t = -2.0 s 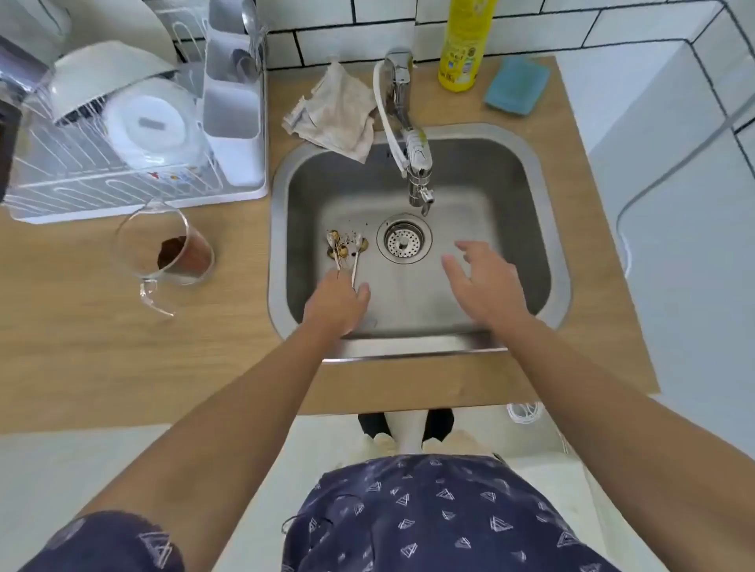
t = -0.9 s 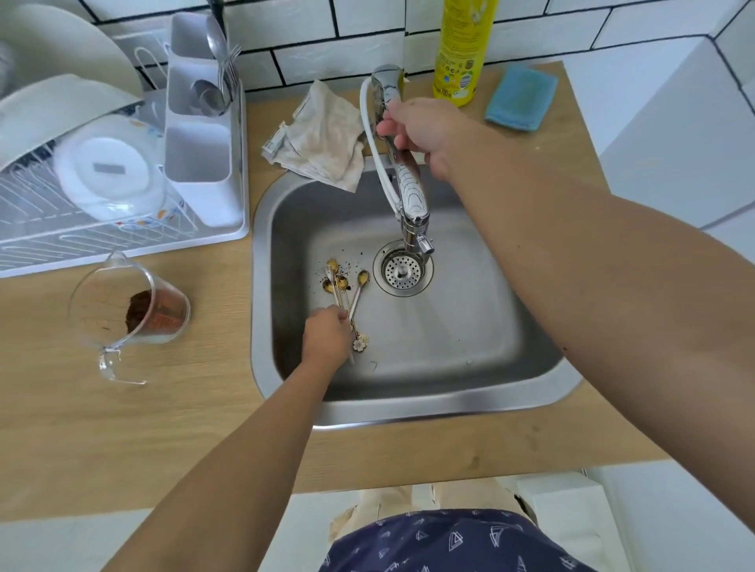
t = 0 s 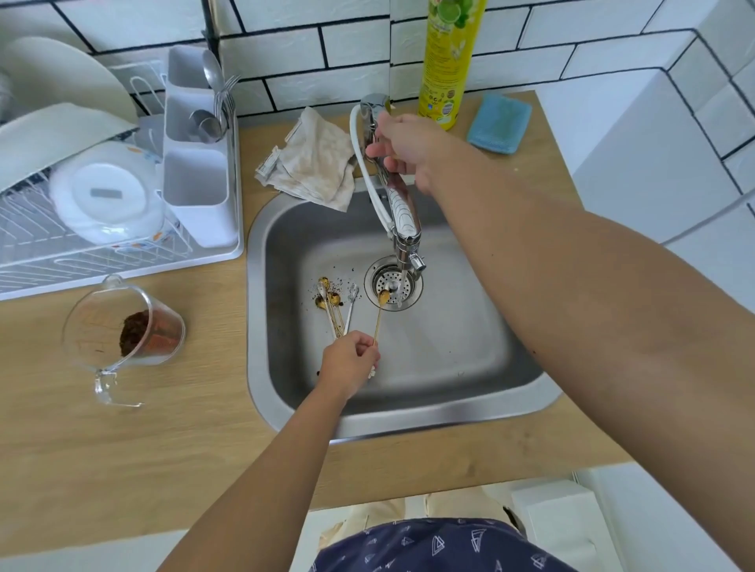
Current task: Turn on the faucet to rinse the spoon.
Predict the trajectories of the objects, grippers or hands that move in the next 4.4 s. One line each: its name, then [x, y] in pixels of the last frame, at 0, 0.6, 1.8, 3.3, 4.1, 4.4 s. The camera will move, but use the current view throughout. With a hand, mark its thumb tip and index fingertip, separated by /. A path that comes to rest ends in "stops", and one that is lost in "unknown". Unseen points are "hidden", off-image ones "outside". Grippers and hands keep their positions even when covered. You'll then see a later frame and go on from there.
left hand: [374, 349]/[377, 345] [380, 350]/[384, 348] [377, 350]/[385, 359] [381, 331]/[379, 347] [378, 338]/[387, 353] [377, 336]/[385, 352]
right hand: [387, 113]/[380, 130] [393, 317]/[395, 308] [388, 308]/[383, 299] [389, 295]/[377, 292] [395, 302]/[388, 298] [397, 303]/[390, 298]

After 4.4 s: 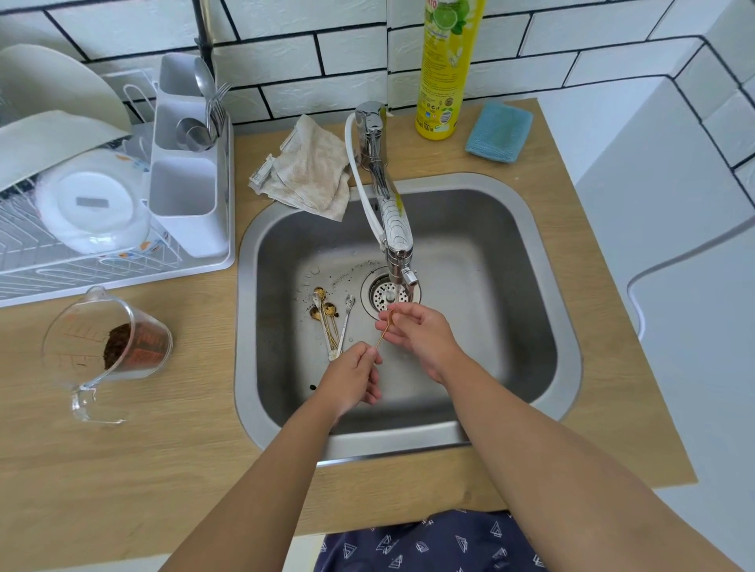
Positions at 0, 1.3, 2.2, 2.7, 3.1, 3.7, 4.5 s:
gold spoon with flower end: [381, 340] [377, 335] [426, 297] [434, 294] [428, 296] [424, 297] [393, 321]
left hand: [372, 350]/[380, 366] [365, 353]/[373, 365] [384, 307]/[393, 305] [402, 310]/[409, 303] [395, 304]/[405, 301] [400, 315]/[406, 308] [382, 340]/[389, 346]
right hand: [393, 315]/[386, 310] [394, 305]/[383, 300] [450, 282]/[445, 284] [447, 284]/[450, 282] [439, 285]/[439, 284] [431, 289]/[434, 282] [395, 309]/[398, 305]

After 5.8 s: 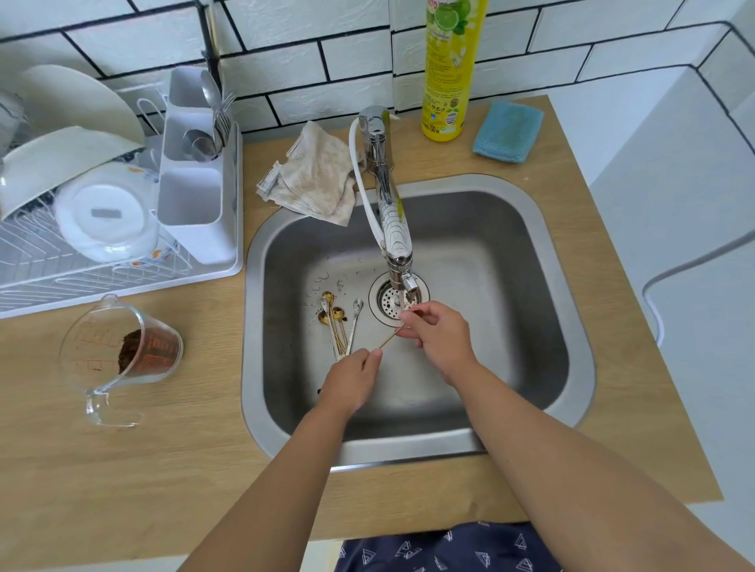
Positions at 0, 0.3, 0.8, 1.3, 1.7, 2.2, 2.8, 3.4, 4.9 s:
left hand: [375, 346]/[377, 372] [376, 354]/[374, 381] [382, 355]/[375, 391] [385, 343]/[371, 385] [385, 345]/[375, 390] [385, 338]/[367, 390] [379, 343]/[376, 379] [375, 347]/[383, 365] [382, 355]/[395, 366]
right hand: [402, 313]/[404, 314] [397, 320]/[392, 314] [401, 320]/[392, 317] [397, 314]/[388, 308] [402, 309]/[392, 315] [389, 321]/[389, 306] [405, 314]/[395, 316] [395, 314]/[392, 306] [404, 307]/[423, 291]

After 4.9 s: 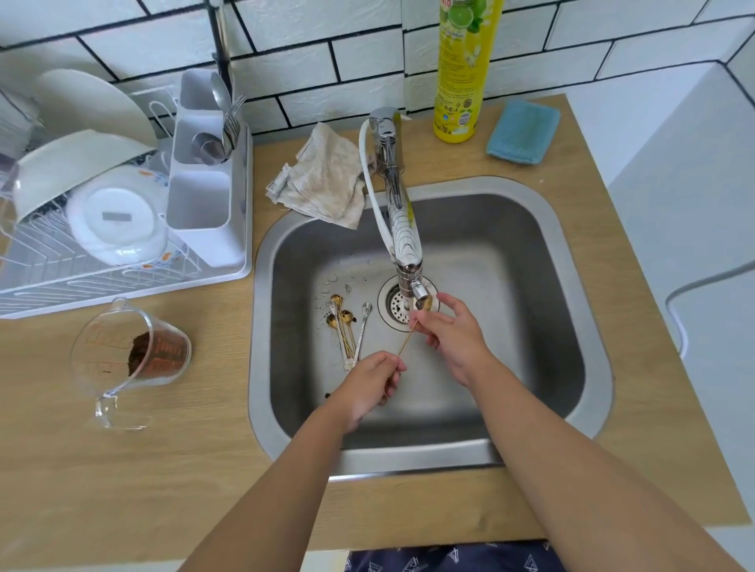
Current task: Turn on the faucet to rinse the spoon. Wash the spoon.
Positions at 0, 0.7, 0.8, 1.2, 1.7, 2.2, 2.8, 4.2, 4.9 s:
gold spoon with flower end: [408, 336] [398, 340] [403, 346] [393, 345] [414, 334] [440, 315] [467, 318] [447, 330] [435, 327]
long silver spoon: [360, 341] [360, 341] [360, 341] [360, 341] [360, 341] [360, 341] [360, 341] [390, 365] [392, 360]
left hand: [391, 361]/[404, 373] [386, 358]/[393, 373] [385, 368]/[388, 379] [381, 346]/[369, 382] [392, 364]/[399, 362] [417, 345]/[418, 341] [366, 342]/[362, 338] [394, 359]/[404, 364] [396, 352]/[405, 364]
right hand: [413, 312]/[433, 295] [397, 327]/[418, 300] [407, 318]/[416, 306] [410, 308]/[398, 317] [437, 293]/[422, 288] [445, 291]/[434, 296] [466, 286]/[449, 291] [417, 320]/[415, 311] [412, 314]/[407, 322]

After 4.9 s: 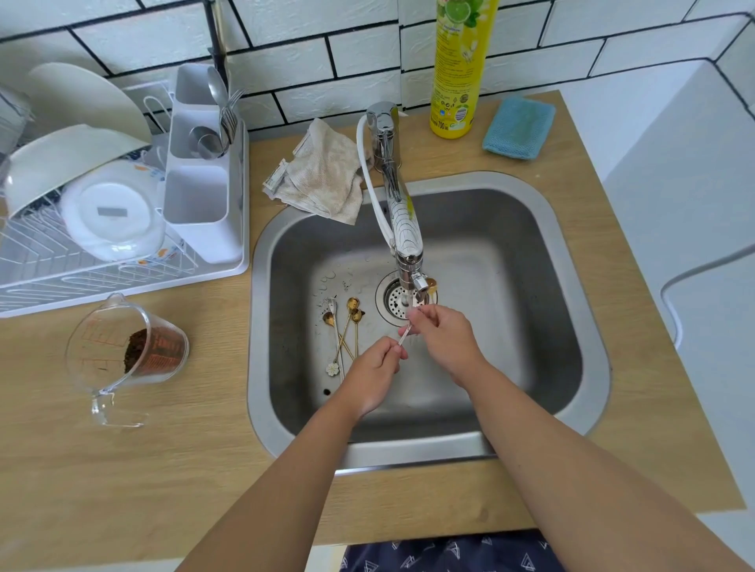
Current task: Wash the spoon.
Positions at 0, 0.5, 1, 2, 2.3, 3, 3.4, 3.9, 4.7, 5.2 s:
gold spoon with flower end: [434, 322] [438, 321] [435, 322] [437, 320] [434, 321] [434, 323] [431, 325] [432, 326] [437, 321] [451, 316]
left hand: [395, 347]/[404, 358] [392, 338]/[392, 362] [390, 339]/[390, 365] [392, 339]/[396, 360] [388, 339]/[394, 361] [390, 341]/[395, 364] [391, 343]/[394, 365] [392, 342]/[395, 364] [397, 343]/[400, 363] [394, 343]/[403, 361]
right hand: [410, 309]/[405, 317] [412, 306]/[411, 316] [409, 311]/[403, 320] [407, 307]/[410, 312] [403, 315]/[402, 313] [406, 312]/[402, 318] [403, 319]/[400, 316] [406, 313]/[399, 319] [407, 305]/[407, 311] [431, 292]/[424, 301]

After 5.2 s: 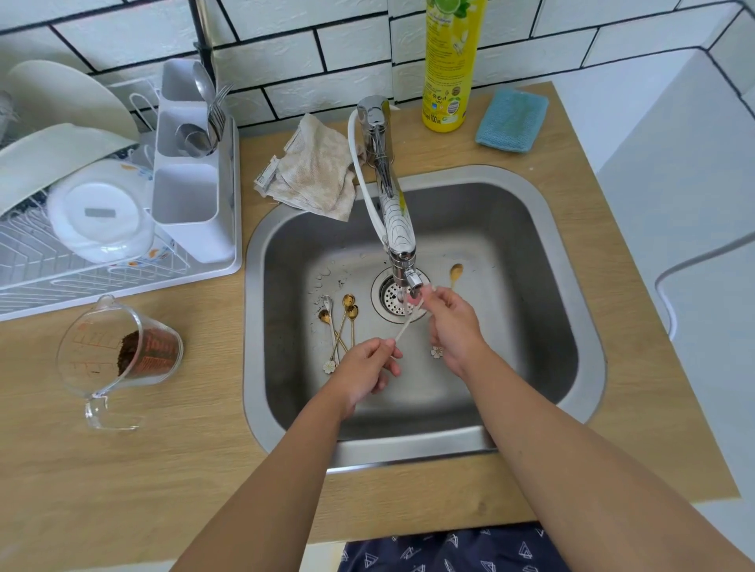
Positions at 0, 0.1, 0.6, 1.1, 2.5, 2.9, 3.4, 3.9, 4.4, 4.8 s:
gold spoon with flower end: [446, 311] [458, 306] [478, 305] [469, 308] [459, 307] [476, 308] [422, 326] [428, 317] stops
long silver spoon: [394, 342] [401, 329] [434, 296] [431, 290] [425, 308] [433, 296] [383, 337] [384, 338] [385, 344] [385, 345]
left hand: [389, 340]/[399, 358] [384, 341]/[391, 357] [408, 297]/[419, 305] [415, 286]/[403, 277] [421, 296]/[417, 308] [389, 306]/[397, 318] [383, 337]/[386, 353] [380, 332]/[388, 351] [382, 334]/[372, 380] [383, 336]/[364, 377]
right hand: [426, 288]/[419, 297] [436, 281]/[433, 288] [454, 280]/[453, 281] [448, 283]/[451, 291] [433, 286]/[436, 293] [453, 280]/[457, 289] [384, 321]/[389, 320] [397, 303]/[402, 299] [402, 307]/[405, 304] [411, 296]/[400, 294]

